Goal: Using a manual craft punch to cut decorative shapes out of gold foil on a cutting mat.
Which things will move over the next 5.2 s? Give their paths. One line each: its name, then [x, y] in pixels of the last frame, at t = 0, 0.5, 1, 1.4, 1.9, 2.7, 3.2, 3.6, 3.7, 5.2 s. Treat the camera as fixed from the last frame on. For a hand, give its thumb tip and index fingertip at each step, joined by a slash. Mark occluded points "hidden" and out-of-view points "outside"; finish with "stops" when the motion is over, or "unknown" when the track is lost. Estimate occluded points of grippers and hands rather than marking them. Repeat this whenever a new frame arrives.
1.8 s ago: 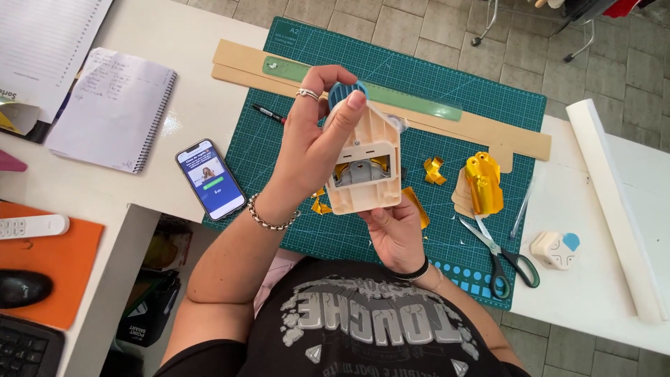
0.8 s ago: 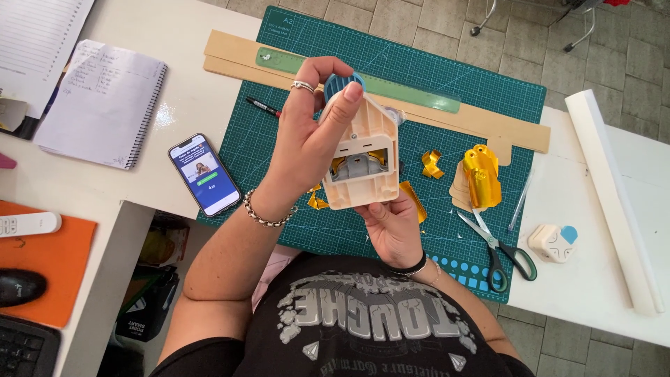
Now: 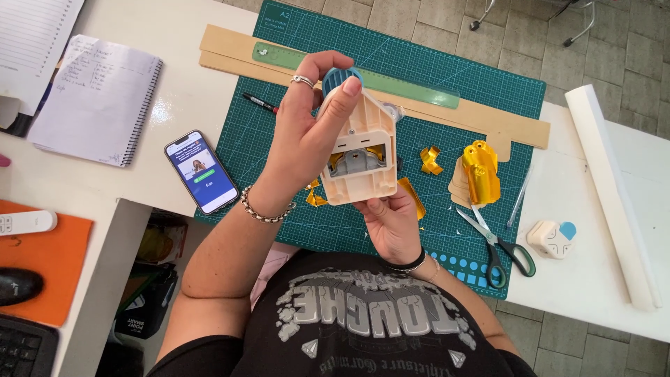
cream and blue craft punch: [357, 146] [349, 156] [349, 148] [356, 150] [326, 143] [339, 135] [347, 133] [347, 137] [349, 138] [374, 161]
gold foil piece: [373, 154] [364, 150] [389, 199] [393, 197] [442, 173] [483, 174] stops
gold foil piece: [412, 198] [412, 198] [412, 198] [412, 198] [412, 198] [411, 198] [393, 199] [384, 201] [389, 200] [390, 161]
left hand: [352, 83]/[352, 70] [333, 62]/[341, 100] [299, 68]/[328, 94] [324, 91]/[345, 85] [306, 154]/[294, 129] [333, 104]/[327, 86] [327, 82]/[326, 63] [323, 89]/[321, 70] [326, 90]/[323, 73] [371, 126]/[367, 103]
right hand: [371, 202]/[372, 181] [367, 194]/[375, 176] [367, 189]/[370, 181] [372, 189]/[380, 185] [457, 177]/[475, 173] [424, 202]/[427, 207] [408, 196]/[402, 206] [397, 190]/[389, 188] [402, 186]/[397, 180] [385, 199]/[390, 164]

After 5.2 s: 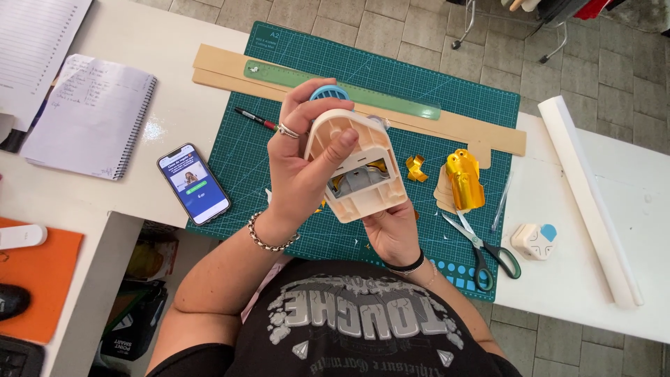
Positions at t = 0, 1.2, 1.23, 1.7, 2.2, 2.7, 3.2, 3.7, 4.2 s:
cream and blue craft punch: [356, 164] [350, 161] [350, 161] [349, 160] [347, 160] [346, 160] [346, 160] [338, 152] [336, 149]
gold foil piece: [375, 169] [376, 163] [375, 163] [374, 163] [375, 164] [374, 164] [372, 163] [355, 156] [377, 205]
left hand: [352, 132]/[348, 112] [347, 122]/[347, 104] [347, 122]/[347, 104] [348, 123]/[346, 106] [348, 123]/[346, 105] [348, 124]/[346, 106] [348, 123]/[345, 105] [327, 83]/[330, 91] [291, 78]/[316, 112]
right hand: [371, 205]/[376, 172] [375, 214]/[375, 177] [375, 214]/[375, 177] [374, 214]/[375, 181] [374, 213]/[375, 180] [372, 213]/[373, 183] [372, 211]/[371, 184] [363, 197]/[369, 178] [354, 192]/[358, 186]

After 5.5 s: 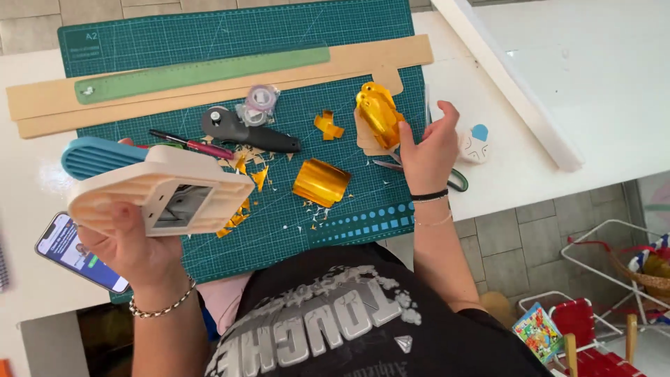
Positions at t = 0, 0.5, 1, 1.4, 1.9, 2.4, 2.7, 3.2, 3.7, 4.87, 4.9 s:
cream and blue craft punch: [167, 191] [191, 182] [195, 174] [199, 162] [197, 167] [191, 170] [211, 173] [207, 185] [206, 191] [219, 181] [219, 182]
gold foil piece: [321, 182] [320, 175] [322, 174] [292, 196] [286, 203] [293, 192] [284, 180] [269, 159] [256, 171] [264, 166] [265, 166]
left hand: [119, 205]/[119, 196] [155, 168]/[158, 155] [157, 156]/[164, 142] [149, 136]/[160, 125] [150, 139]/[164, 129] [140, 144]/[155, 135] [168, 149]/[182, 144] [178, 159]/[185, 143] [178, 162]/[188, 148] [197, 160]/[201, 143] [196, 160]/[200, 143]
right hand: [404, 123]/[436, 105] [338, 172]/[349, 164] [340, 167]/[344, 165] [303, 192]/[301, 188] [292, 187]/[289, 187] [307, 177]/[297, 173] [295, 184]/[288, 179] [293, 194]/[287, 173] [293, 202]/[268, 176] [293, 208]/[274, 179] [293, 208]/[274, 179]

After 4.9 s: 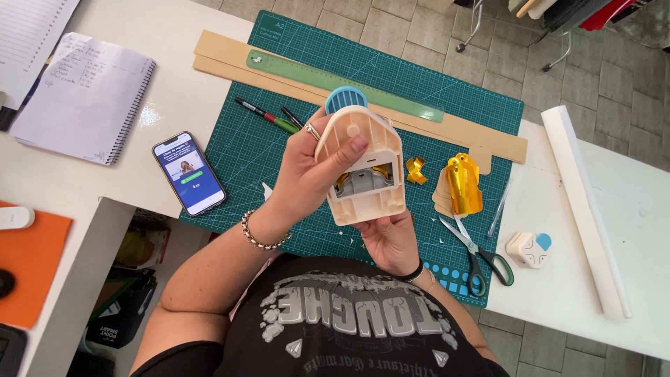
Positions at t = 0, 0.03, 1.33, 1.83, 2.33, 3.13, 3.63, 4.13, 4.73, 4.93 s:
cream and blue craft punch: [362, 164] [362, 165] [346, 164] [343, 160] [351, 149] [323, 145] [329, 162] [340, 164] [345, 160] [344, 153]
gold foil piece: [378, 173] [378, 173] [357, 170] hidden hidden [465, 183] stops
gold foil piece: hidden hidden hidden hidden hidden [392, 208] [402, 201] [378, 205] [353, 168] [367, 159]
left hand: [362, 142]/[365, 132] [362, 141]/[364, 132] [349, 75]/[326, 120] [341, 68]/[321, 110] [331, 73]/[352, 101] [298, 82]/[305, 97] [302, 121]/[311, 109] [308, 95]/[308, 112] [347, 103]/[322, 106] [380, 98]/[337, 93]
right hand: [382, 216]/[377, 187] [383, 216]/[377, 187] [364, 209]/[366, 186] [363, 206]/[368, 197] [365, 199]/[377, 183] [396, 218]/[414, 210] [422, 205]/[424, 204] [392, 202]/[390, 196] [386, 198]/[387, 186] [374, 199]/[379, 177]

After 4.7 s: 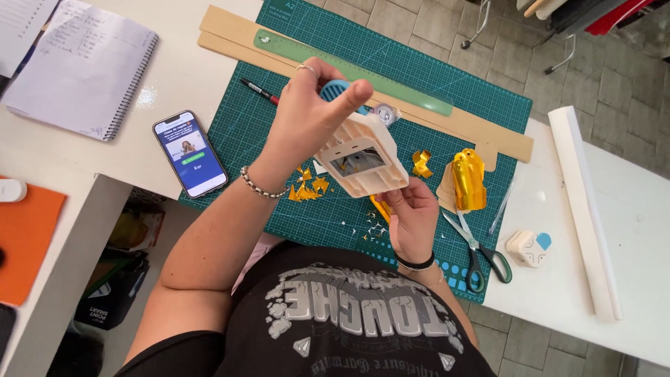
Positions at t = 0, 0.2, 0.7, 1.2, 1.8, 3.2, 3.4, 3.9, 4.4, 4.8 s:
gold foil piece: [361, 159] [376, 150] [379, 152] [378, 152] [376, 153] [378, 150] [380, 150] [379, 150] stops
left hand: [366, 89]/[337, 92] [402, 86]/[353, 79] [420, 75]/[363, 82] [416, 73]/[360, 83] [419, 78]/[363, 83] [411, 76]/[363, 92] [406, 72]/[369, 90] [407, 72]/[374, 86] [411, 75]/[376, 71] [408, 77]/[375, 73]
right hand: [393, 191]/[394, 179] [381, 191]/[386, 170] [375, 192]/[379, 167] [375, 192]/[377, 168] [372, 195]/[374, 171] [372, 190]/[374, 168] [373, 190]/[377, 166] [371, 190]/[373, 166] [370, 195]/[373, 172] [368, 196]/[371, 174]

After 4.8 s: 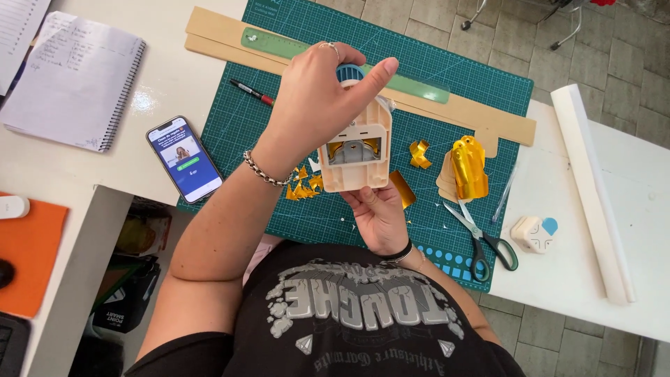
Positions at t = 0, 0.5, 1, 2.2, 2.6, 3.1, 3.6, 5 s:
cream and blue craft punch: [356, 139] [357, 140] [356, 140] [355, 140] [355, 140] [352, 140] [347, 137] [338, 125]
gold foil piece: [370, 146] [371, 146] [370, 145] [370, 144] [370, 145] [365, 147] hidden [474, 163]
left hand: [391, 66]/[360, 63] [393, 69]/[361, 62] [392, 68]/[360, 63] [389, 67]/[358, 63] [388, 68]/[358, 64] [388, 70]/[354, 69] [323, 44]/[340, 79] [347, 89]/[328, 86]
right hand: [364, 189]/[366, 167] [366, 190]/[368, 165] [367, 189]/[368, 165] [367, 189]/[367, 164] [367, 189]/[367, 165] [364, 189]/[367, 170] [353, 179]/[371, 171] [410, 191]/[418, 195]

